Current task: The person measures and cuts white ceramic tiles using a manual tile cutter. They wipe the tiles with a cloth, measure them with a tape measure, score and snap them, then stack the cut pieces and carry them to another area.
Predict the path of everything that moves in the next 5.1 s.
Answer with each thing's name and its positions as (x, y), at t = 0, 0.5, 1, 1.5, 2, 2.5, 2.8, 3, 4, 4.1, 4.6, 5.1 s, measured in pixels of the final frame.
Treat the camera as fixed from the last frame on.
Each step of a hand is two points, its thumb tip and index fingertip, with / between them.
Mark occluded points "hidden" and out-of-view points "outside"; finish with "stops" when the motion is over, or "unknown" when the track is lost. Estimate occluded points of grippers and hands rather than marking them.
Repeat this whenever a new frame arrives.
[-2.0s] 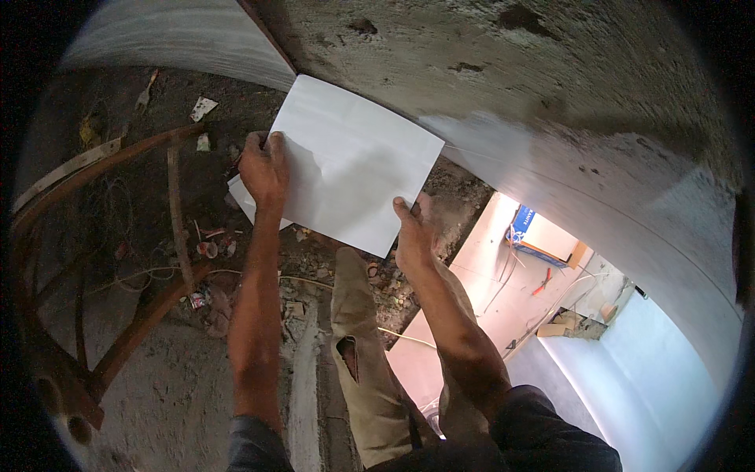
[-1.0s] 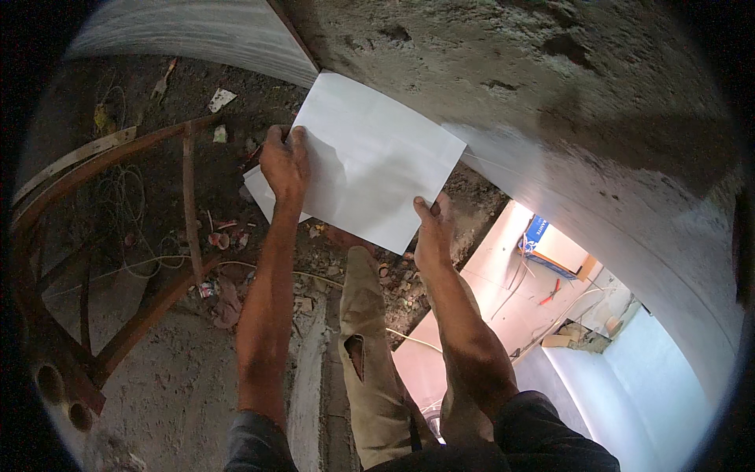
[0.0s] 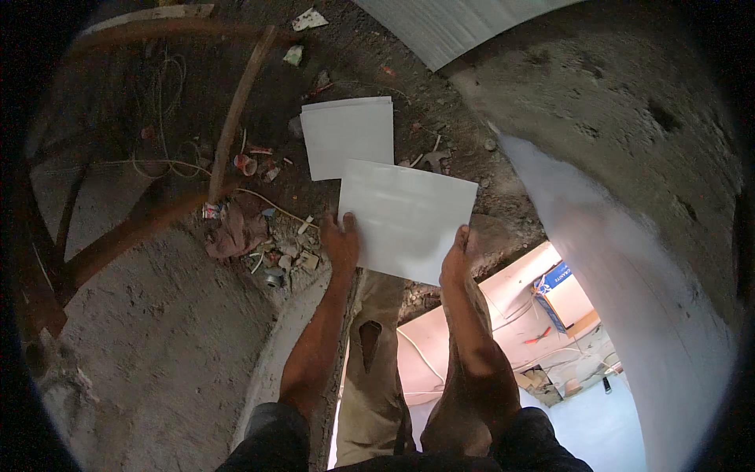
white ceramic tile: (406, 221) (358, 161) (350, 140) (346, 146) stops
left hand: (348, 213)/(332, 209) (403, 251)/(380, 238) (401, 245)/(389, 236) (402, 244)/(390, 235) (416, 239)/(405, 231) (426, 249)/(419, 244) (387, 271)/(383, 269) (363, 288)/(358, 282) (311, 271)/(311, 270) (295, 257)/(296, 258) (281, 216)/(284, 223) (281, 212)/(286, 223)
right hand: (462, 228)/(458, 231) (403, 152)/(405, 158) (393, 130)/(395, 139) (383, 147)/(393, 141) (416, 85)/(419, 71) (414, 73)/(420, 63) (394, 107)/(392, 93) (531, 15)/(520, 15) unknown

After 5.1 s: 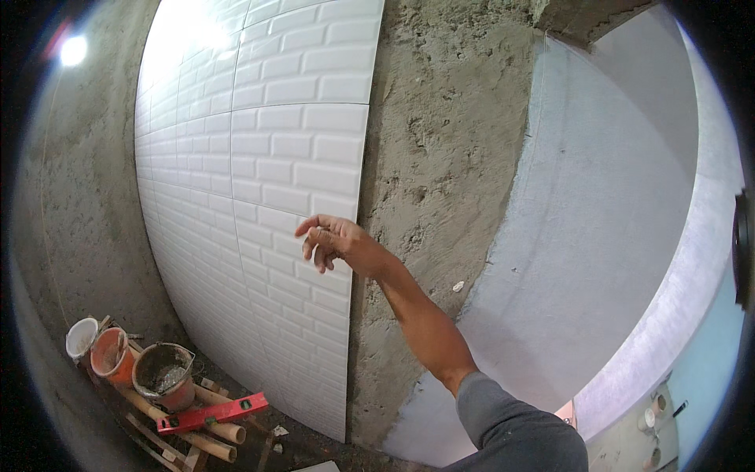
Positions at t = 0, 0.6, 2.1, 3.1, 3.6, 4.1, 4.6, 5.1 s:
right hand: (313, 227)/(303, 230) (326, 294)/(326, 295) (309, 322)/(309, 319) (321, 467)/(321, 461) (327, 441)/(330, 425) (341, 408)/(349, 391) (346, 403)/(348, 388) (348, 461)/(339, 452)

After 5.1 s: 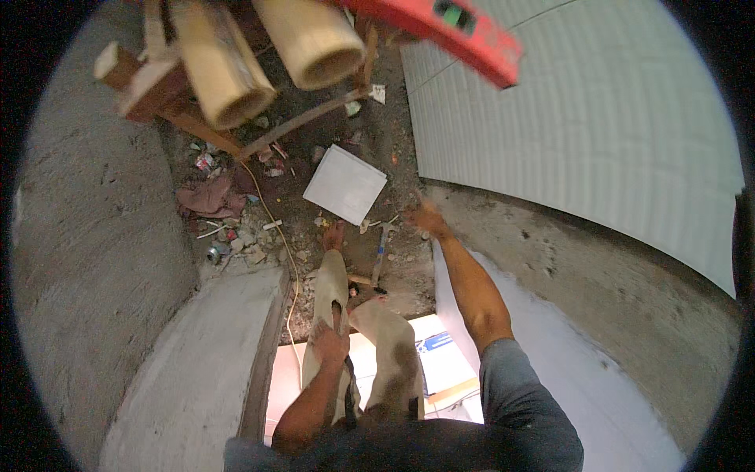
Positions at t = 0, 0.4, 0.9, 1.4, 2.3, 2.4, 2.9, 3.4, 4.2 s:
left hand: (346, 326)/(320, 318) (341, 341)/(311, 333) (341, 335)/(313, 324) (311, 303)/(301, 296) (303, 278)/(308, 285) (295, 285)/(301, 292) (287, 283)/(294, 294) (294, 264)/(295, 270) (395, 168)/(384, 160)
right hand: (405, 212)/(410, 190) (407, 173)/(416, 163) (437, 191)/(446, 179) (487, 199)/(485, 165) (602, 213)/(598, 198) (600, 207)/(593, 190) (597, 206)/(594, 191) (709, 261)/(695, 217) unknown

